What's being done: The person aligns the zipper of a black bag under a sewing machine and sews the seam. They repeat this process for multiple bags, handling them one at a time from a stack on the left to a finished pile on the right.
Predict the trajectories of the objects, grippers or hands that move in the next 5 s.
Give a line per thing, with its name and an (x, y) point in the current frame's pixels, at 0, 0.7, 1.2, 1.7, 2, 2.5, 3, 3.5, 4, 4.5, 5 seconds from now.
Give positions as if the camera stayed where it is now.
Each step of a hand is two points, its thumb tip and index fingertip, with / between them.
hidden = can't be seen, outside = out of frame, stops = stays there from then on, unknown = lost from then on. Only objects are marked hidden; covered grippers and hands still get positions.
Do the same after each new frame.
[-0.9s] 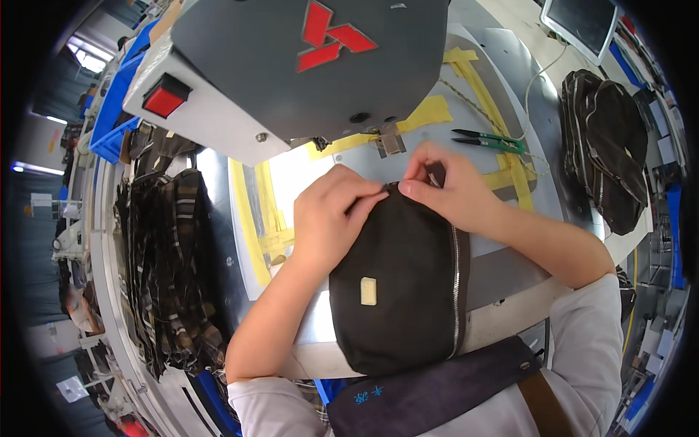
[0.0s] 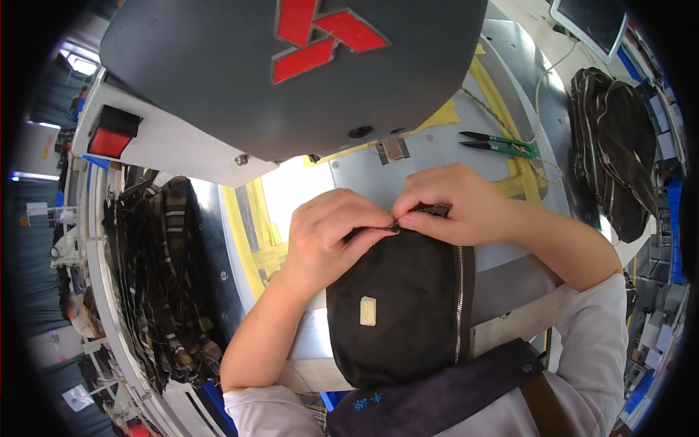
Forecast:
left hand: (387, 230)/(384, 223) (389, 224)/(386, 214) (387, 220)/(377, 212) (384, 217)/(377, 205) (389, 219)/(382, 211) (384, 221)/(379, 211) (379, 215)/(377, 206) (378, 216)/(372, 206) (384, 219)/(379, 207) (381, 221)/(378, 211) (383, 219)/(374, 212)
right hand: (408, 224)/(405, 217) (402, 204)/(404, 199) (409, 214)/(403, 202) (414, 215)/(403, 203) (403, 206)/(403, 203) (404, 213)/(408, 207) (415, 194)/(407, 190) (411, 212)/(409, 200) (410, 213)/(408, 206) (398, 207)/(400, 205) (405, 209)/(405, 206)

